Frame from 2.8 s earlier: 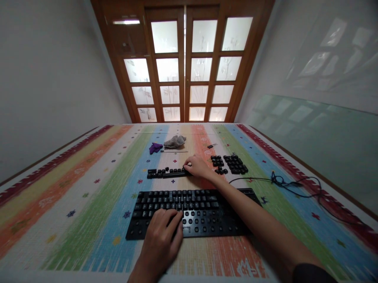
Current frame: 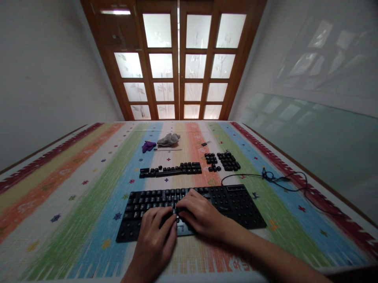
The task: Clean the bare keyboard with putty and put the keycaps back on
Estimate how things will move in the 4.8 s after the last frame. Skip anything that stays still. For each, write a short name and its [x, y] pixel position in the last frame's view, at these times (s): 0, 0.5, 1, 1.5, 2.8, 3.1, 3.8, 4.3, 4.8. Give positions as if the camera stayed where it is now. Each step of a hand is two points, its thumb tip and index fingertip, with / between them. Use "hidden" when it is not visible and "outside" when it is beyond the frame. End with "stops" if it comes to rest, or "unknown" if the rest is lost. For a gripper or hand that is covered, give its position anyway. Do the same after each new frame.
small black keycap: hidden hidden hidden hidden [182, 166] [181, 165] [182, 167] [183, 207] [182, 210]
right hand: [181, 213]/[176, 212] [184, 213]/[184, 221] [185, 226]/[178, 218] [185, 194]/[183, 196] [184, 162]/[182, 163] [183, 163]/[181, 164] [183, 172]/[180, 165] [191, 214]/[185, 209] [189, 212]/[182, 209]

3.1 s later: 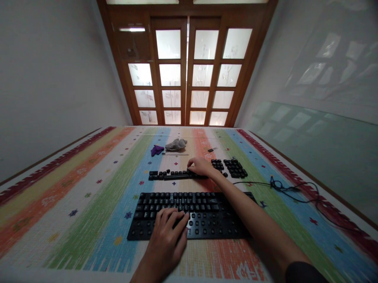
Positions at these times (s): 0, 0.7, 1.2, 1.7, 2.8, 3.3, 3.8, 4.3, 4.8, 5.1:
small black keycap: [188, 170] [190, 171] [191, 210] [190, 213] hidden hidden hidden hidden hidden hidden
small black keycap: hidden hidden hidden hidden hidden hidden [193, 168] [191, 168] [191, 167] [195, 186]
right hand: [190, 168]/[188, 168] [191, 176]/[188, 169] [198, 218]/[193, 212] [196, 216]/[190, 212] [191, 233]/[180, 216] [199, 181]/[196, 182] [194, 166]/[192, 166] [194, 167]/[189, 167] [193, 167]/[188, 165] [198, 187]/[192, 183]

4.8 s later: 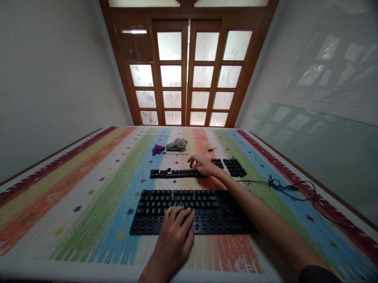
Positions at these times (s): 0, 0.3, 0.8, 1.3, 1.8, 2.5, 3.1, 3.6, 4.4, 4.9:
small black keycap: [191, 166] [195, 184] [196, 207] [197, 211] [198, 211] [198, 210] [198, 210] hidden hidden hidden
small black keycap: hidden hidden hidden hidden hidden hidden hidden [198, 169] [196, 167] [202, 184]
left hand: [189, 226]/[197, 215] [189, 226]/[197, 215] [190, 226]/[198, 215] [190, 225]/[197, 214] [190, 226]/[197, 214] [190, 226]/[201, 213] [190, 227]/[201, 217] [195, 232]/[206, 220] [197, 231]/[206, 222] [195, 234]/[206, 221]
right hand: [193, 167]/[188, 164] [198, 185]/[192, 182] [202, 212]/[196, 207] [202, 214]/[197, 214] [202, 214]/[200, 217] [202, 215]/[202, 217] [203, 216]/[201, 217] [199, 170]/[197, 171] [197, 165]/[194, 166] [205, 183]/[203, 184]

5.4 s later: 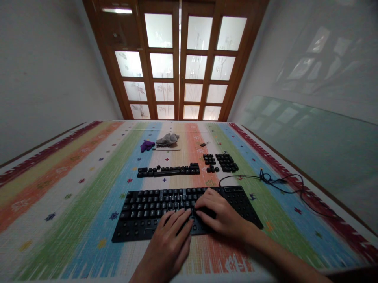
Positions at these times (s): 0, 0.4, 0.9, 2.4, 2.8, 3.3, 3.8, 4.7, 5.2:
black keycap: [194, 165] [194, 165] [194, 165] [194, 165] [192, 165] [196, 183] [204, 212] [204, 209] [205, 209]
left hand: [186, 235]/[196, 222] [186, 235]/[196, 222] [185, 234]/[198, 220] [185, 236]/[200, 223] [185, 234]/[199, 224] [185, 236]/[199, 222] [199, 233]/[207, 221] [198, 231]/[206, 213] [198, 233]/[206, 214]
right hand: [200, 211]/[197, 212] [199, 214]/[195, 215] [198, 218]/[194, 219] [196, 164]/[195, 166] [195, 163]/[193, 164] [199, 183]/[199, 182] [207, 213]/[203, 214] [210, 213]/[201, 213] [208, 219]/[203, 218]

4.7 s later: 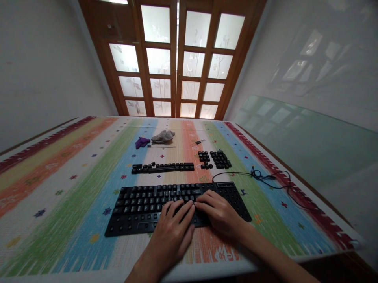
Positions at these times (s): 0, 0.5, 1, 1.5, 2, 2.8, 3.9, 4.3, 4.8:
wide black keycap: [137, 166] [137, 166] [137, 166] [137, 166] [137, 166] [139, 163] [111, 195] [110, 220] [113, 223]
left hand: [190, 224]/[198, 207] [191, 226]/[199, 208] [196, 229]/[200, 210] [197, 231]/[201, 209] [178, 213]/[182, 198] [142, 164]/[139, 165] [111, 194]/[113, 194] [114, 224]/[117, 219] [120, 223]/[115, 216]
right hand: [202, 208]/[194, 208] [200, 213]/[195, 212] [195, 214]/[197, 221] [194, 214]/[195, 219] [195, 214]/[193, 215] [199, 214]/[192, 210] stops

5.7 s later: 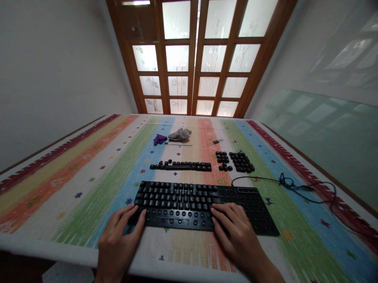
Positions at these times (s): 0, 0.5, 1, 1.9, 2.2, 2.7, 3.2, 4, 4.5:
left hand: [143, 215]/[140, 209] [142, 213]/[138, 208] [143, 212]/[139, 210] [142, 220]/[142, 211] [141, 221]/[141, 213] [154, 163]/[156, 162] [162, 162]/[161, 163] [164, 161]/[163, 157] [165, 159]/[163, 155]

